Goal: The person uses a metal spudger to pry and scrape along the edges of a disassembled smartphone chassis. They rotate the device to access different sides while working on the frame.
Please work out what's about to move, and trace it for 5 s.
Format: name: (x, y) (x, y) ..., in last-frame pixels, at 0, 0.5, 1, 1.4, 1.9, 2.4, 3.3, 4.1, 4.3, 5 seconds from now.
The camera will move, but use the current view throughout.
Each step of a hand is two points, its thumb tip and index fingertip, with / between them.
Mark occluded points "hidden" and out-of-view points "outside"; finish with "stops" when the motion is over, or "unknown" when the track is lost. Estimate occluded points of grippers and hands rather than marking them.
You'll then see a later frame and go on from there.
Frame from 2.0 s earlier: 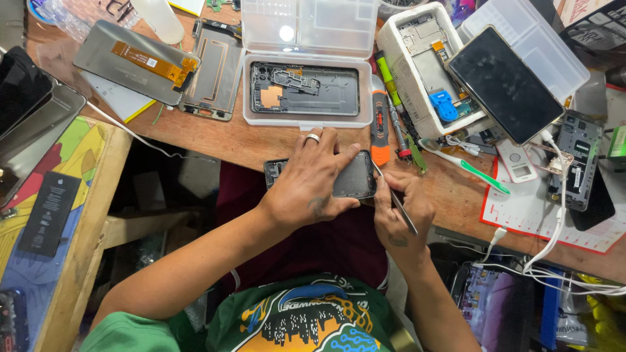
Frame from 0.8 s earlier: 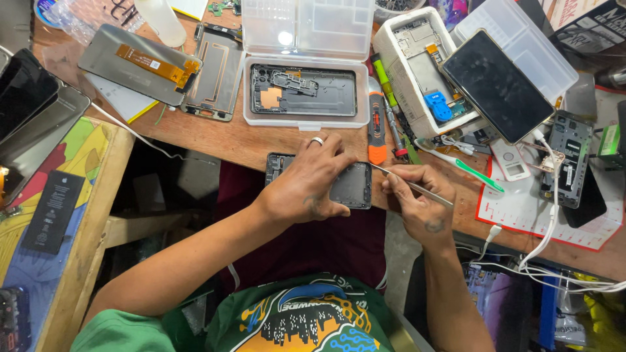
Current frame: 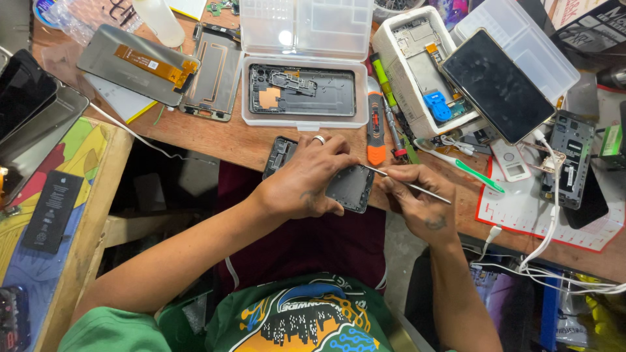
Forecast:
black smartphone chassis: (318, 175) (320, 174) (319, 176) (323, 187) (324, 188) (326, 189) (324, 189) (324, 190) (325, 194) (326, 196)
thin metal spudger: (407, 184) (402, 183) (415, 217) (394, 214) (389, 211) (411, 196) (414, 193) (409, 212) (403, 217) (394, 205)
left hand: (338, 218)/(359, 164) (337, 217)/(361, 163) (336, 218)/(359, 166) (350, 222)/(354, 170) (351, 222)/(358, 166) (352, 221)/(357, 165) (352, 223)/(356, 165) (353, 219)/(353, 166) (358, 218)/(346, 171) (359, 218)/(349, 172)
right hand: (389, 182)/(389, 175) (381, 181)/(383, 173) (394, 203)/(398, 201) (381, 196)/(388, 195) (379, 193)/(383, 194) (393, 185)/(394, 183) (394, 183)/(396, 179) (390, 194)/(394, 193) (389, 198)/(396, 199) (382, 185)/(389, 189)

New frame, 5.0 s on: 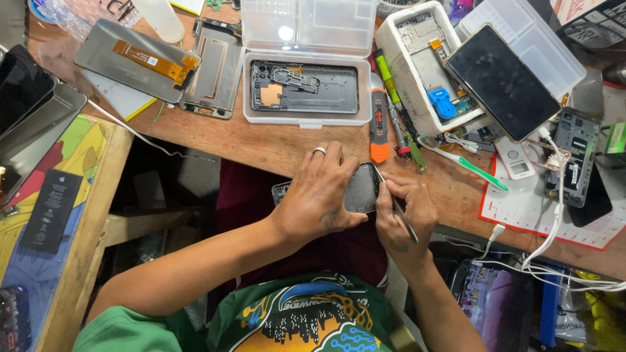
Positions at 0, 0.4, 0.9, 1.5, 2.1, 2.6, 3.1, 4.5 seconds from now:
black smartphone chassis: (327, 196) (327, 195) (323, 190) (323, 181) (328, 175) (328, 176) (327, 175) (298, 186)
thin metal spudger: (396, 204) (402, 209) (412, 188) (419, 199) (414, 199) (402, 211) (413, 208) (394, 260)
left hand: (361, 218)/(351, 172) (360, 217)/(349, 169) (353, 222)/(349, 169) (341, 224)/(369, 165) (338, 220)/(370, 167) (331, 210)/(372, 173) (351, 231)/(340, 230) (311, 229)/(323, 230)
right hand: (384, 184)/(391, 188) (388, 188)/(395, 194) (391, 178)/(392, 175) (400, 193)/(401, 190) (394, 194)/(397, 189) (384, 202)/(388, 199) (396, 197)/(393, 186) (362, 253)/(363, 245)

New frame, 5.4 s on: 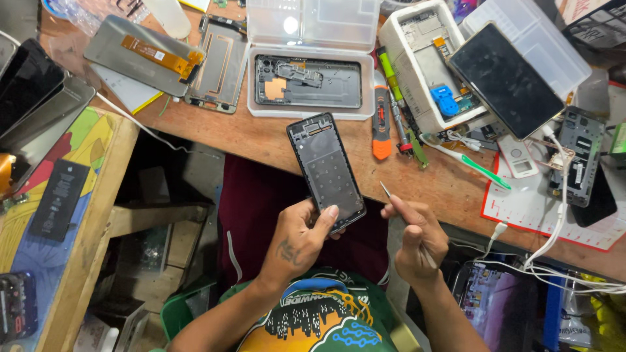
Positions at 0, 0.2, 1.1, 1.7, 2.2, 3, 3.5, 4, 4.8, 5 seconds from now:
thin metal spudger: (409, 225) (405, 227) (410, 240) (405, 239) (405, 238) (409, 236) (405, 230) (411, 233) (398, 216) (388, 204)
left hand: (335, 208)/(344, 212) (342, 216)/(351, 222) (348, 190)/(358, 202) (348, 189)/(353, 209) (349, 186)/(360, 202) stops
right hand: (411, 227)/(396, 199) (388, 224)/(390, 201) (391, 220)/(401, 208) (390, 219)/(397, 218) (388, 215)/(397, 221) (390, 218)/(400, 220) (387, 210)/(395, 215) (393, 216)/(402, 218) (379, 196)/(388, 202) (370, 188)/(377, 191)

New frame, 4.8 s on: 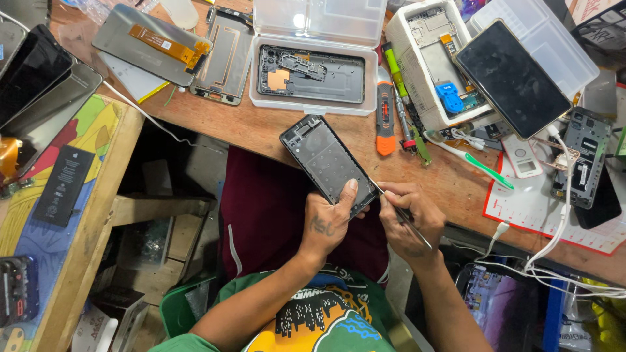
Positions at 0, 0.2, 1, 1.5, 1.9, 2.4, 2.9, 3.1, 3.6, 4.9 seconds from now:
thin metal spudger: (401, 213) (391, 201) (402, 226) (391, 215) (393, 203) (412, 212) (411, 224) (408, 223) (403, 214) (406, 196)
left hand: (354, 181)/(365, 196) (357, 182)/(365, 200) (355, 181)/(366, 198) (354, 182)/(364, 199) (338, 195)/(333, 209) (361, 188)/(361, 158) (362, 186)/(360, 160) (363, 186)/(360, 160) (362, 184)/(361, 159) (368, 179)/(374, 171)
right hand: (383, 193)/(391, 199) (374, 185)/(381, 188) (384, 207)/(392, 210) (374, 195)/(382, 200) (374, 191)/(381, 187) (394, 199)/(399, 195) (390, 204)/(399, 205) (389, 205)/(396, 206) (383, 196)/(394, 198) (380, 188)/(390, 175)

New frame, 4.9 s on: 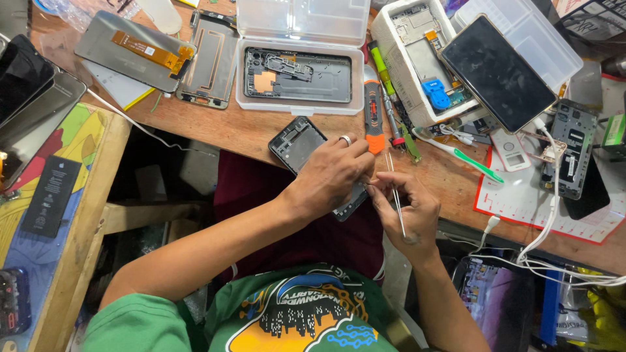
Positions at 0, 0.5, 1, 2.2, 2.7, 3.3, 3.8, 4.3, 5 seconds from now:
thin metal spudger: (396, 194) (396, 194) (395, 194) (383, 191) (384, 186) (391, 193) (410, 205) (398, 221) (393, 213)
left hand: (358, 179)/(363, 171) (345, 159)/(355, 150) (359, 224)/(338, 185) unknown
right hand: (371, 187)/(380, 174) (372, 187)/(379, 176) (372, 184)/(379, 174) (361, 177)/(372, 180) (362, 173)/(372, 177) (372, 179)/(380, 175) (397, 199)/(398, 179) (383, 208)/(389, 208) (376, 199)/(384, 201)

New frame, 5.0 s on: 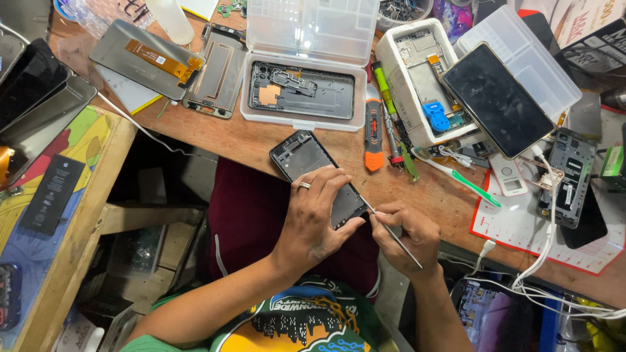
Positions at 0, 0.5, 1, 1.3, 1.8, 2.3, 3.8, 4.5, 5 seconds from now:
thin metal spudger: (390, 233) (389, 223) (386, 213) (400, 234) (401, 230) (405, 228) (423, 253) (391, 231) (385, 217)
left hand: (359, 223)/(348, 179) (359, 223)/(348, 180) (359, 224)/(347, 177) (355, 212)/(348, 174) (358, 201)/(363, 195) (355, 182)/(353, 181) (337, 243)/(321, 238) (354, 218)/(339, 170) (353, 220)/(337, 163)
right hand: (374, 217)/(382, 220) (370, 210)/(383, 218) (365, 201)/(371, 196) (380, 224)/(387, 217) (384, 218)/(392, 216) (387, 217)/(394, 215) (396, 248)/(405, 242) (373, 216)/(380, 217) (366, 202)/(375, 206)

